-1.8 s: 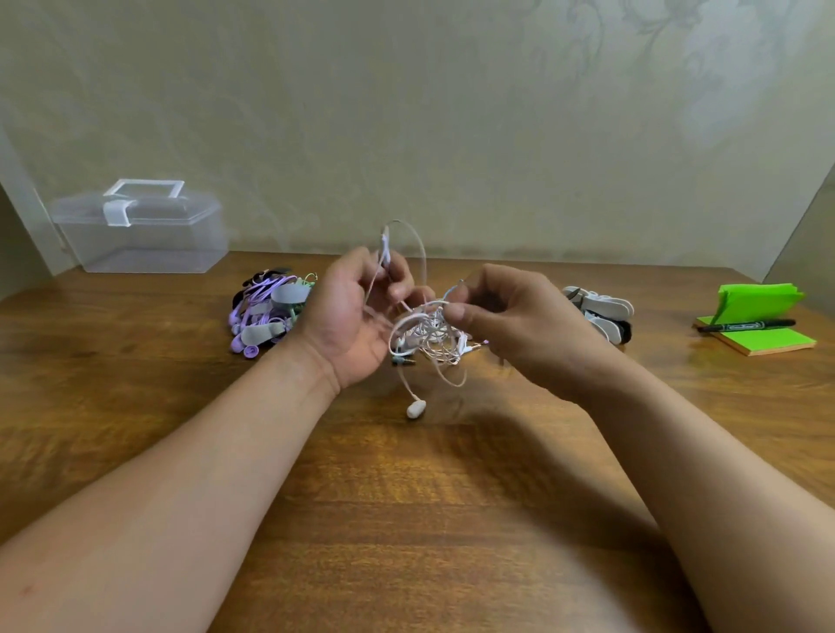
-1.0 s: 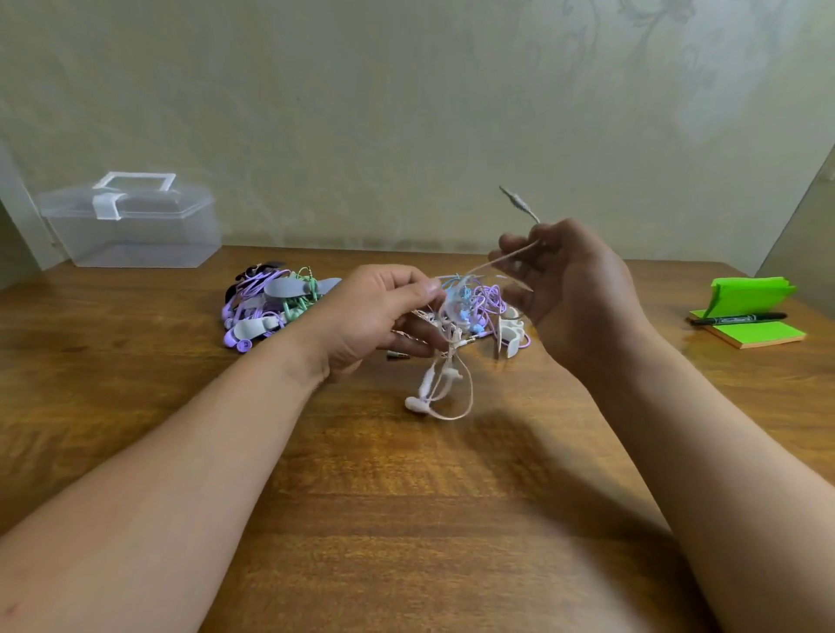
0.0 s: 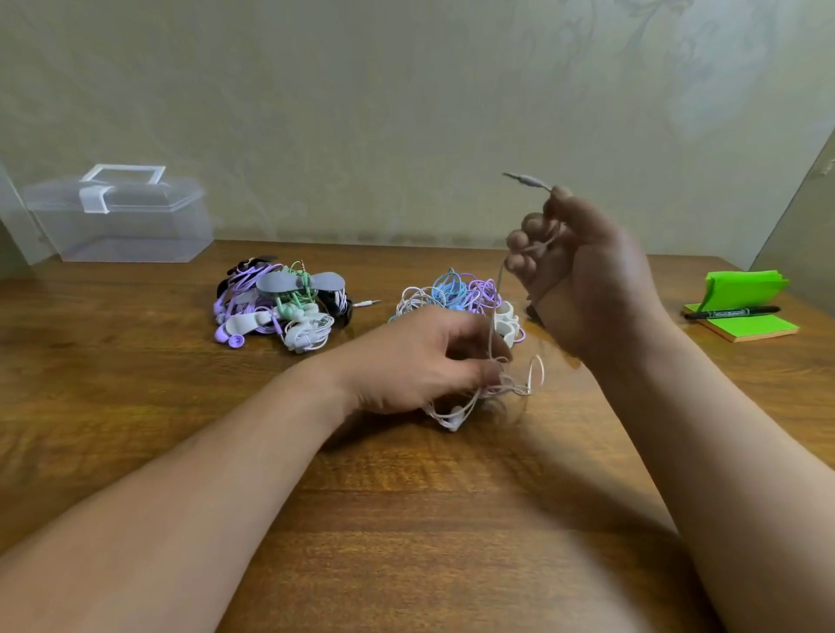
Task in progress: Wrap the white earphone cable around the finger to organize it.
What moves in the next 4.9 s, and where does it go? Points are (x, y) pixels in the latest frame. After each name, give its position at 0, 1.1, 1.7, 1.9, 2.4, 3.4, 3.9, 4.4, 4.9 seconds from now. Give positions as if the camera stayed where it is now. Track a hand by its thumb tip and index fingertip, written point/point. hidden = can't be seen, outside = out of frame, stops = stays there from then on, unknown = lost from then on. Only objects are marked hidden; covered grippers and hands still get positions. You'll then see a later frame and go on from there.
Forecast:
white wired earphones: (493, 372) (453, 302) (437, 283) (436, 290) (431, 271) (391, 283) (393, 294) (426, 267) (470, 336)
left hand: (496, 369)/(506, 355) (444, 304)/(446, 313) (432, 282)/(437, 300) (440, 295)/(441, 313) (386, 275)/(390, 290) (368, 252)/(372, 269) (391, 247)/(399, 267) (384, 254)/(380, 270) (473, 295)/(464, 307)
right hand: (546, 197)/(547, 210) (474, 278)/(477, 234) (438, 269)/(445, 282) (450, 275)/(454, 284) (517, 221)/(533, 231) (506, 301)/(530, 320) (436, 270)/(422, 284) (509, 266)/(525, 268) (477, 249)/(494, 269)

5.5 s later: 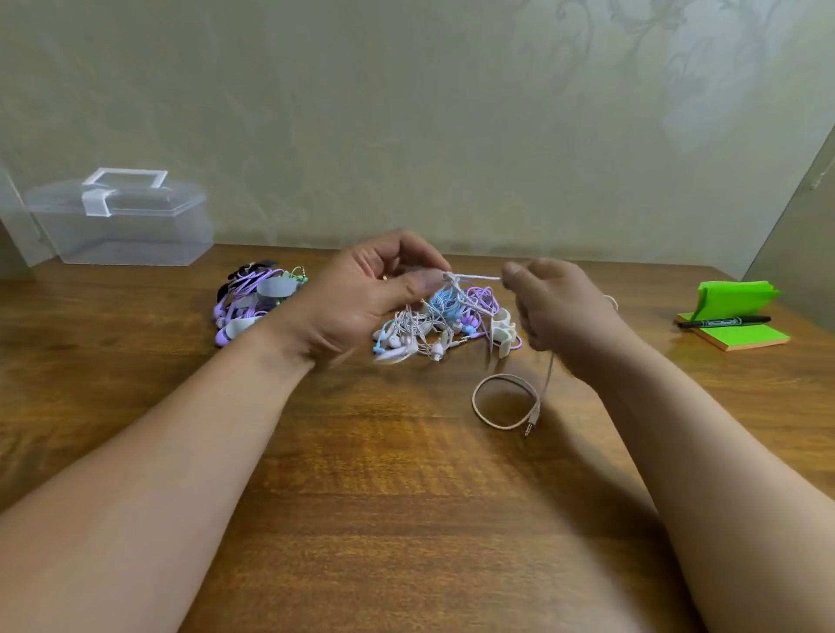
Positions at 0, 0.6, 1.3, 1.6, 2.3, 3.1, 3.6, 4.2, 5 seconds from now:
white wired earphones: (451, 290) (416, 291) (452, 296) (456, 319) (447, 329) (432, 276) (417, 286) (445, 333) (404, 284)
left hand: (439, 283)/(446, 274) (394, 262)/(395, 263) (434, 267)/(412, 265) (458, 302)/(442, 307) (436, 300)/(431, 308) (406, 257)/(399, 260) (390, 253)/(382, 239) (442, 318)/(421, 336) (389, 243)/(397, 263)
right hand: (507, 268)/(506, 296) (485, 278)/(471, 324) (468, 271)/(463, 293) (462, 279)/(454, 293) (447, 300)/(453, 313) (467, 274)/(462, 299) (477, 261)/(490, 296) (523, 256)/(513, 266) (435, 303)/(432, 328)

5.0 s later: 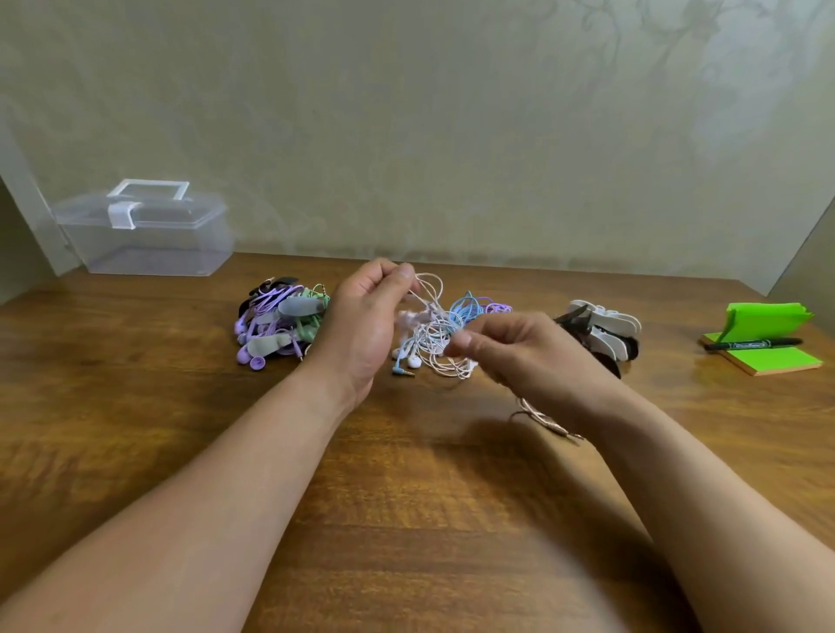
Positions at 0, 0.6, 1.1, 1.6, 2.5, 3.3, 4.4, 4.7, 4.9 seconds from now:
white wired earphones: (425, 311) (479, 328) (491, 364) (456, 328) (470, 359) (440, 385) (475, 314) (468, 337) (473, 375)
left hand: (411, 268)/(418, 290) (446, 313)/(459, 277) (472, 332)/(444, 342) (417, 303)/(419, 314) (413, 298)/(420, 294) (440, 295)/(432, 337) (356, 226)/(360, 251) (435, 292)/(432, 313) (459, 315)/(452, 337)
right hand: (457, 331)/(453, 355) (500, 289)/(483, 307) (488, 290)/(509, 285) (534, 293)/(520, 304) (494, 297)/(507, 300) (508, 286)/(488, 296) (508, 292)/(498, 330) (515, 268)/(478, 292) (472, 297)/(448, 306)

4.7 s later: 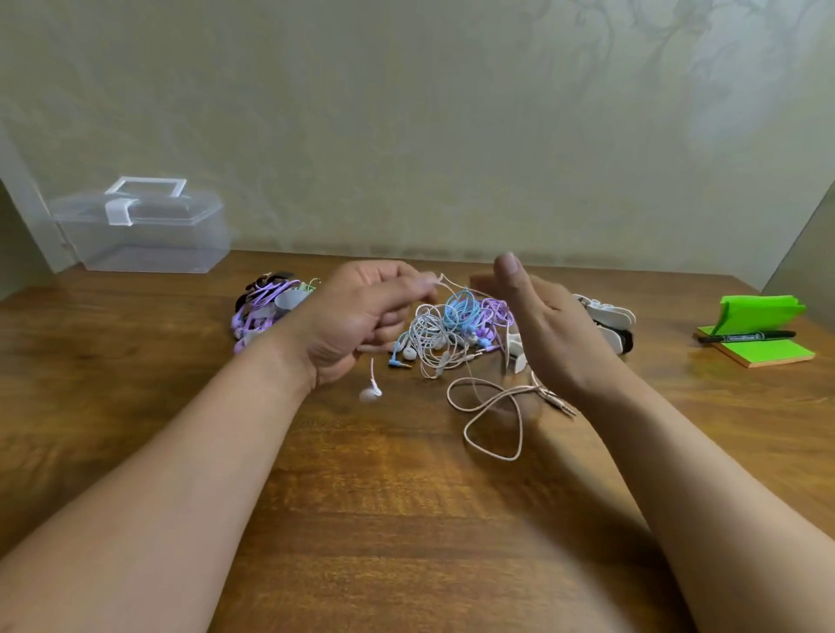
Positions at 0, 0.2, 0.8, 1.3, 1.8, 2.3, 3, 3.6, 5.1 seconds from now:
white wired earphones: (463, 326) (468, 364) (469, 333) (460, 366) (447, 348) (448, 343) (480, 343) (445, 323) (481, 338)
left hand: (430, 281)/(427, 302) (454, 304)/(447, 326) (437, 314)/(441, 338) (435, 323)/(436, 346) (430, 325)/(437, 328) (458, 320)/(477, 361) (477, 319)/(490, 348) (443, 306)/(468, 313) (484, 345)/(528, 321)
right hand: (508, 257)/(473, 283) (466, 285)/(443, 296) (535, 264)/(545, 276) (472, 285)/(475, 264) (455, 323)/(463, 342) (466, 317)/(465, 328) (489, 290)/(488, 301) (465, 324)/(467, 343) (478, 318)/(474, 325)

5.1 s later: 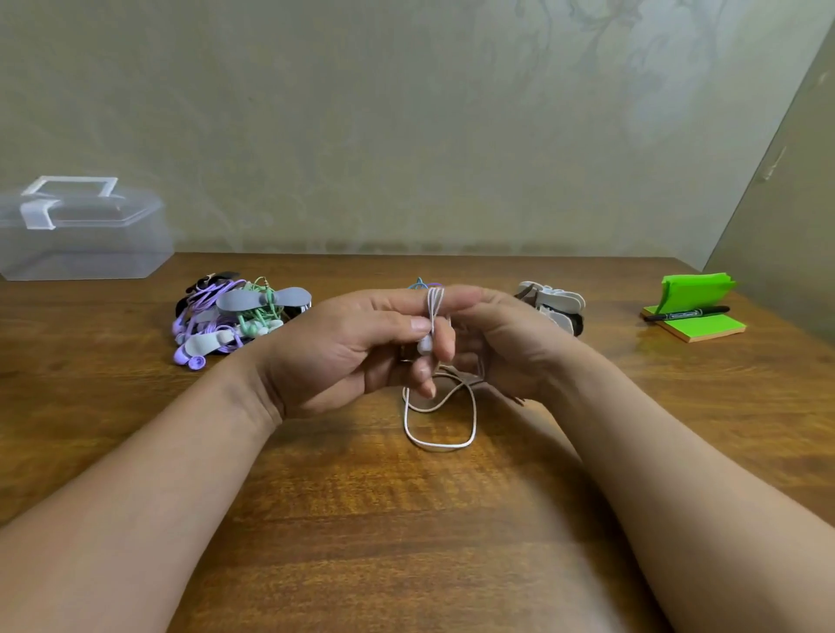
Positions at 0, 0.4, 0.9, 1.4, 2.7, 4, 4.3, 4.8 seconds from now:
white wired earphones: (432, 326) (397, 305) (421, 339) (410, 304) (416, 305) (411, 286) (404, 302) (419, 275)
left hand: (432, 333)/(476, 307) (384, 298)/(396, 258) (403, 333)/(414, 357) (411, 300)/(451, 287) (419, 298)/(443, 279) (406, 283)/(428, 261) (397, 304)/(416, 290) (414, 284)/(445, 259)
right hand: (429, 307)/(425, 314) (410, 321)/(418, 344) (433, 295)/(431, 292) (444, 272)/(422, 288) (424, 296)/(421, 320) (416, 303)/(403, 314) (422, 310)/(425, 324) (428, 287)/(421, 304)

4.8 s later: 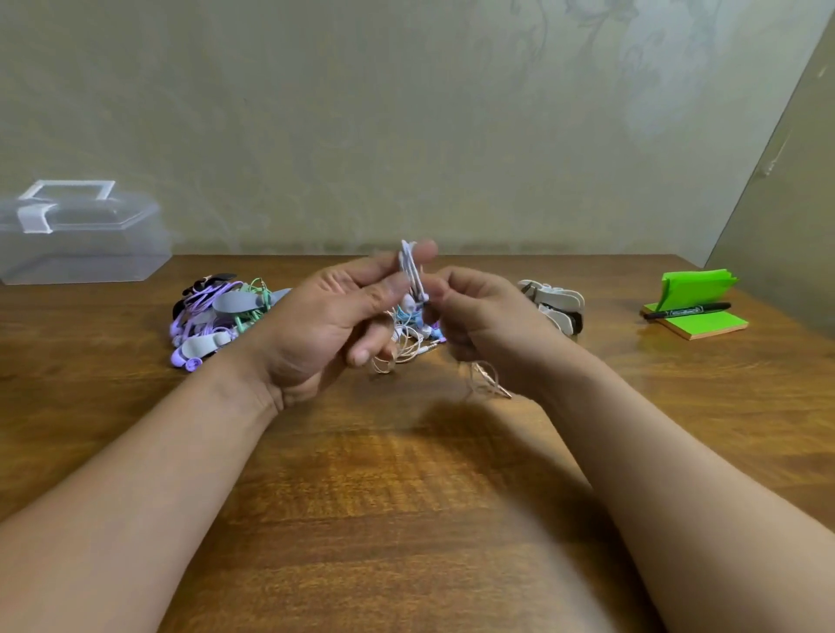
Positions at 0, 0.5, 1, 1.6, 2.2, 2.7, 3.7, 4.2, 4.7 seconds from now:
white wired earphones: (412, 274) (411, 305) (413, 312) (394, 293) (433, 337) (380, 269) (444, 333) (386, 282) (400, 310)
left hand: (407, 284)/(438, 258) (404, 322)/(423, 312) (409, 322)/(438, 315) (384, 304)/(413, 281) (424, 345)/(450, 353) (372, 271)/(385, 253) (431, 350)/(455, 350) (387, 288)/(401, 286) (404, 319)/(407, 332)
right hand: (422, 287)/(416, 303) (423, 298)/(425, 308) (473, 251)/(467, 247) (404, 307)/(408, 321) (437, 283)/(438, 280) (395, 327)/(394, 348) (442, 278)/(440, 300) (401, 323)/(411, 350) (425, 321)/(399, 326)

